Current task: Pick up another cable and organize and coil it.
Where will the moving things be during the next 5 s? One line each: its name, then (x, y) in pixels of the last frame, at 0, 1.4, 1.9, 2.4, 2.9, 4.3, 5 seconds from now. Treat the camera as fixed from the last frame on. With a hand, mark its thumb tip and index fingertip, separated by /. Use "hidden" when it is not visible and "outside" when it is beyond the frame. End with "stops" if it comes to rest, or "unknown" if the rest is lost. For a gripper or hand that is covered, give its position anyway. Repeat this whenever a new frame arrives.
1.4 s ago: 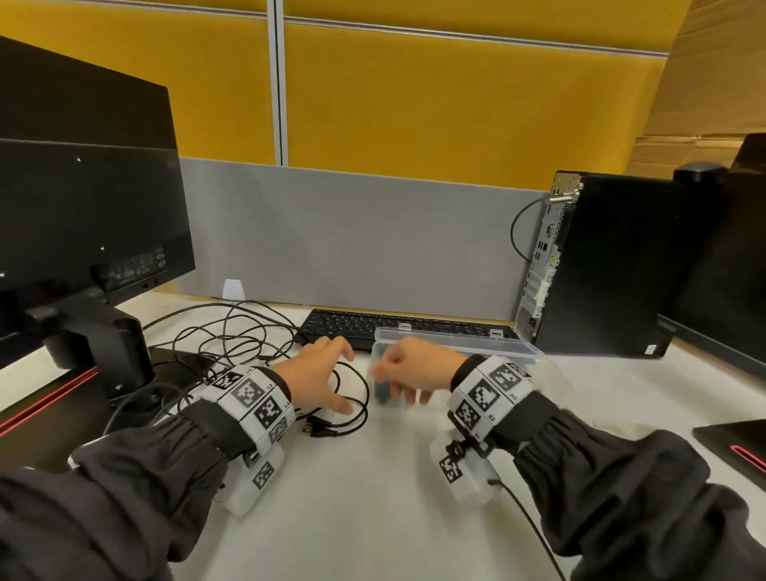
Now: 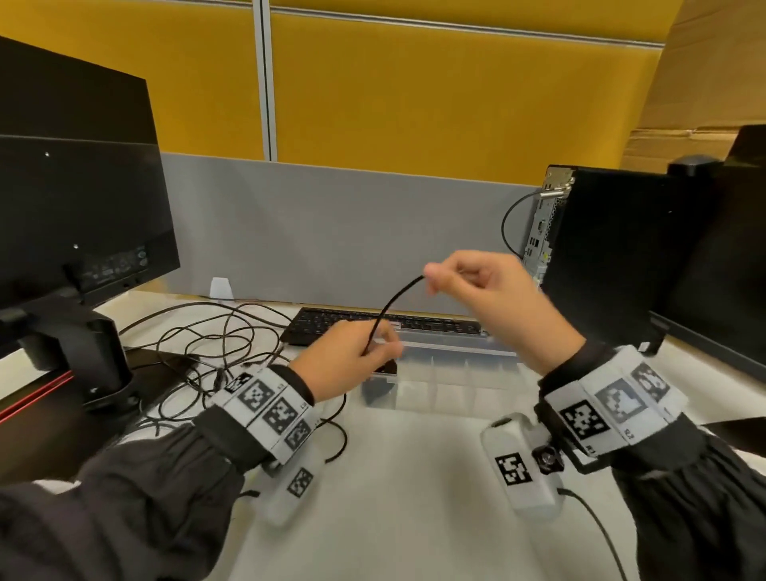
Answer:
black USB cable: (393, 300) (434, 337) (394, 311) (492, 291) (371, 317) (511, 297) (566, 251)
left hand: (405, 344)/(400, 348) (341, 315)/(331, 332) (361, 335)/(368, 316) (294, 360)/(277, 369) (359, 324)/(358, 320) (298, 334)/(280, 322) (398, 315)/(402, 343)
right hand: (428, 266)/(430, 293) (577, 315)/(586, 291) (393, 281)/(370, 314) (691, 244)/(675, 256) (360, 329)/(361, 322) (555, 264)/(540, 274) (729, 190)/(723, 183)

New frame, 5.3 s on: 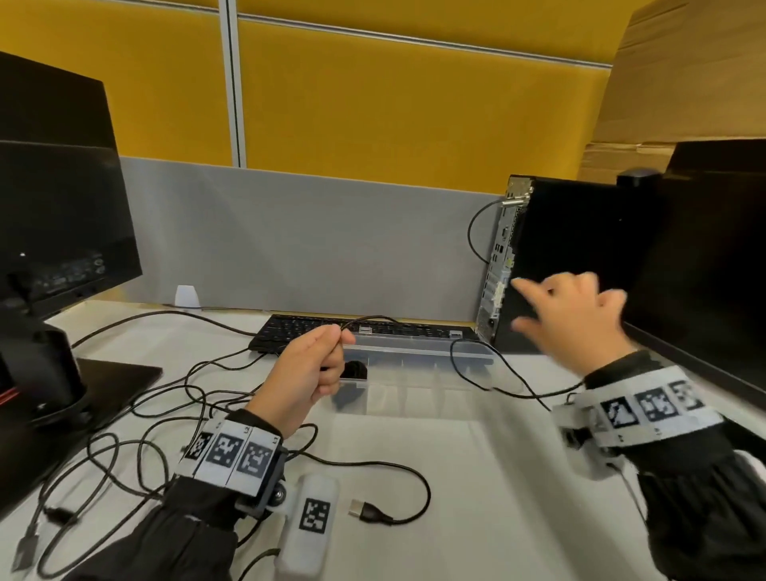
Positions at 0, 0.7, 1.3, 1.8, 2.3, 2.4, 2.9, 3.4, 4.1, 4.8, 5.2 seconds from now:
black USB cable: (455, 350) (354, 391) (352, 399) (396, 354) (352, 388) (351, 387) (375, 316) (384, 337) (348, 367) (321, 358) (364, 375)
left hand: (337, 326)/(356, 342) (331, 317)/(353, 324) (352, 325)/(370, 315) (399, 372)/(390, 414) (341, 327)/(366, 321) (352, 335)/(375, 334) (320, 330)/(328, 349) (267, 315)/(281, 329) (360, 364)/(360, 385) (319, 313)/(340, 313) (368, 335)/(394, 395)
right hand: (511, 317)/(515, 277) (365, 416)/(378, 429) (362, 437)/(360, 446) (412, 336)/(414, 338) (372, 431)/(363, 432) (371, 415)/(366, 423) (433, 338)/(444, 354) (544, 319)/(563, 338) (395, 379)/(380, 358) (360, 412)/(357, 418) (383, 328)/(384, 331)

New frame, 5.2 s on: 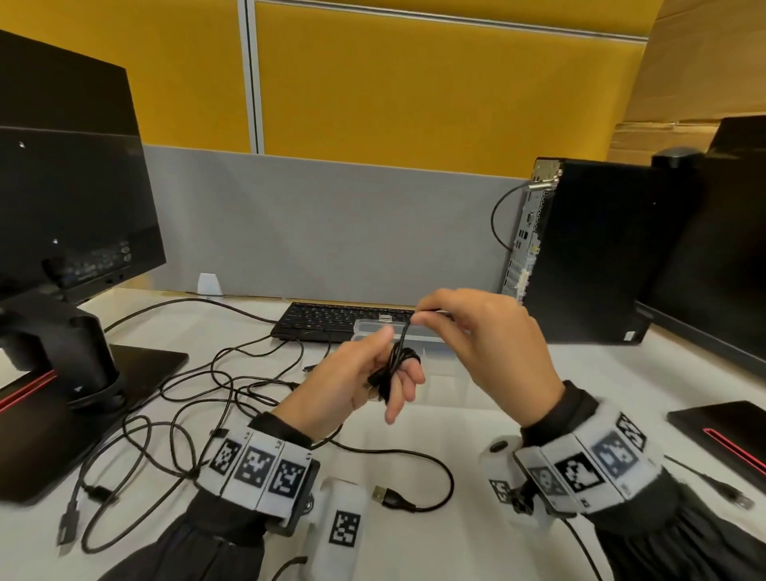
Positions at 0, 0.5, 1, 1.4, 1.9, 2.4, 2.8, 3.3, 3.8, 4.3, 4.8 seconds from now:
black USB cable: (393, 362) (377, 350) (328, 309) (343, 319) (397, 365) (374, 348) (381, 350) (309, 315) (336, 325) (352, 336) (347, 332)
left hand: (397, 321)/(423, 382) (402, 328)/(407, 323) (314, 310)/(307, 327) (333, 327)/(329, 353) (419, 359)/(428, 380) (403, 359)/(408, 351) (380, 328)/(380, 358) (289, 289)/(305, 283) (313, 287)/(364, 303) (344, 307)/(355, 328) (333, 294)/(382, 326)
right hand: (413, 314)/(413, 318) (396, 400)/(401, 425) (498, 353)/(512, 375) (554, 341)/(552, 330) (420, 321)/(406, 326) (420, 371)/(415, 385) (470, 324)/(476, 345) (423, 378)/(442, 387) (385, 398)/(398, 401) (413, 344)/(422, 365) (369, 392)/(371, 385)

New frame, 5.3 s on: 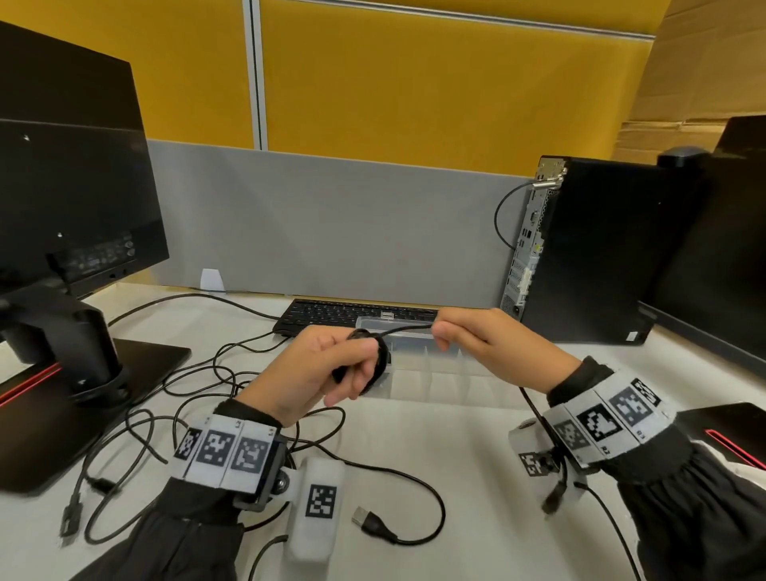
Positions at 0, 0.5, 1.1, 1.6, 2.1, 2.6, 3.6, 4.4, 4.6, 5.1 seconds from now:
black USB cable: (369, 357) (324, 328) (319, 338) (320, 345) (366, 357) (334, 309) (374, 352) (388, 355) (389, 356) (380, 357)
left hand: (386, 344)/(368, 372) (324, 295)/(337, 321) (324, 303)/(338, 326) (330, 311)/(343, 331) (376, 321)/(397, 353) (314, 284)/(345, 280) (379, 322)/(385, 353) (379, 326)/(384, 356) (376, 326)/(384, 354) (367, 331)/(385, 347)
right hand: (434, 325)/(444, 351) (437, 361)/(445, 389) (427, 348)/(425, 372) (420, 349)/(419, 364) (435, 294)/(431, 314) (428, 344)/(422, 355) (383, 323)/(382, 355) (413, 330)/(397, 340) (408, 340)/(393, 338) (372, 358)/(389, 323)

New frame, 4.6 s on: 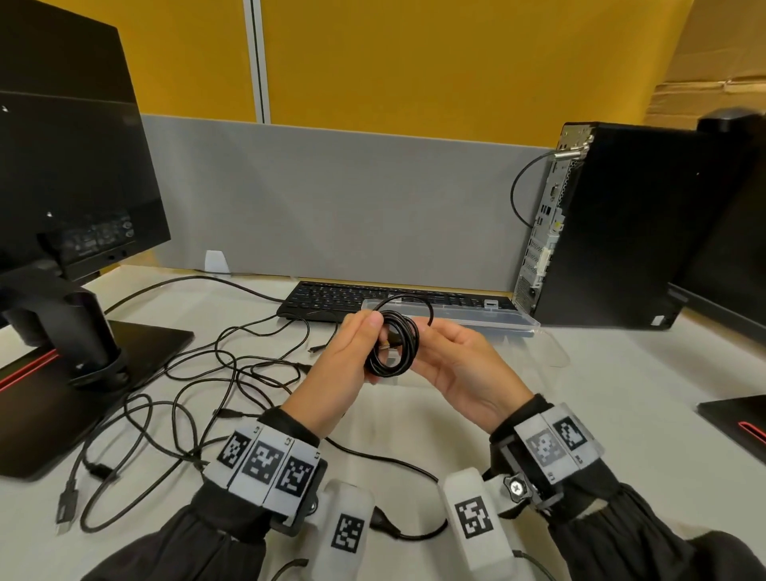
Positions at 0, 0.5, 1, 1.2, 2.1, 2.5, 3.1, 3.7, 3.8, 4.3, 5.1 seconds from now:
black USB cable: (393, 343) (384, 344) (375, 331) (367, 320) (364, 334) (363, 317) (376, 322) (382, 324) (383, 324) (383, 325) (375, 341)
left hand: (378, 310)/(387, 340) (370, 315)/(389, 332) (367, 305)/(368, 337) (356, 294)/(358, 318) (358, 304)/(358, 324) (353, 288)/(365, 312) (361, 296)/(381, 304) (402, 333)/(393, 313) (399, 334)/(392, 312) (396, 339)/(395, 312) (406, 344)/(399, 319)
right hand: (414, 325)/(398, 322) (373, 344)/(393, 307) (416, 291)/(410, 287) (423, 317)/(425, 317) (374, 330)/(381, 349) (419, 292)/(406, 307) (394, 291)/(374, 294) (392, 309)/(380, 318) (394, 307)/(379, 314) (396, 311)/(382, 301) (386, 323)/(374, 316)

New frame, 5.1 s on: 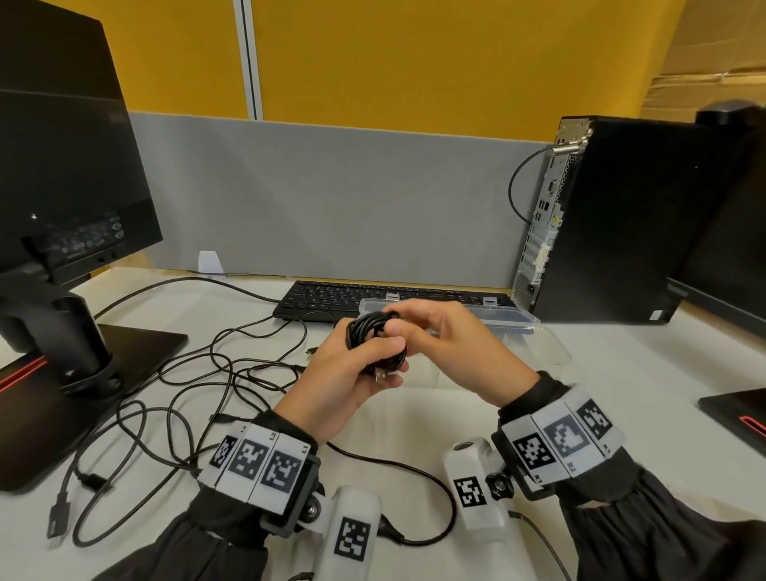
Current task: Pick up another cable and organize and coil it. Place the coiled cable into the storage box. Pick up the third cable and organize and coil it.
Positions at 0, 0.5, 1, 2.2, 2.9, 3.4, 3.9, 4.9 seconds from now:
black USB cable: (375, 341) (383, 370) (388, 343) (418, 364) stops
black USB cable with thick plug: (337, 450) (337, 450) (337, 450) (337, 450) (389, 319) (424, 285) (417, 306) (403, 331)
left hand: (406, 346)/(399, 319) (429, 390)/(429, 367) (429, 358)/(433, 348) (389, 343)/(404, 334) (350, 367)/(340, 392) (381, 323)/(367, 345) (312, 317)/(295, 333) (374, 367)/(358, 368)
right hand: (385, 323)/(373, 317) (390, 352)/(373, 358) (393, 337)/(383, 330) (404, 303)/(412, 306) (474, 270)/(476, 286) (497, 269)/(507, 237) (534, 283)/(560, 302) (450, 298)/(446, 319)

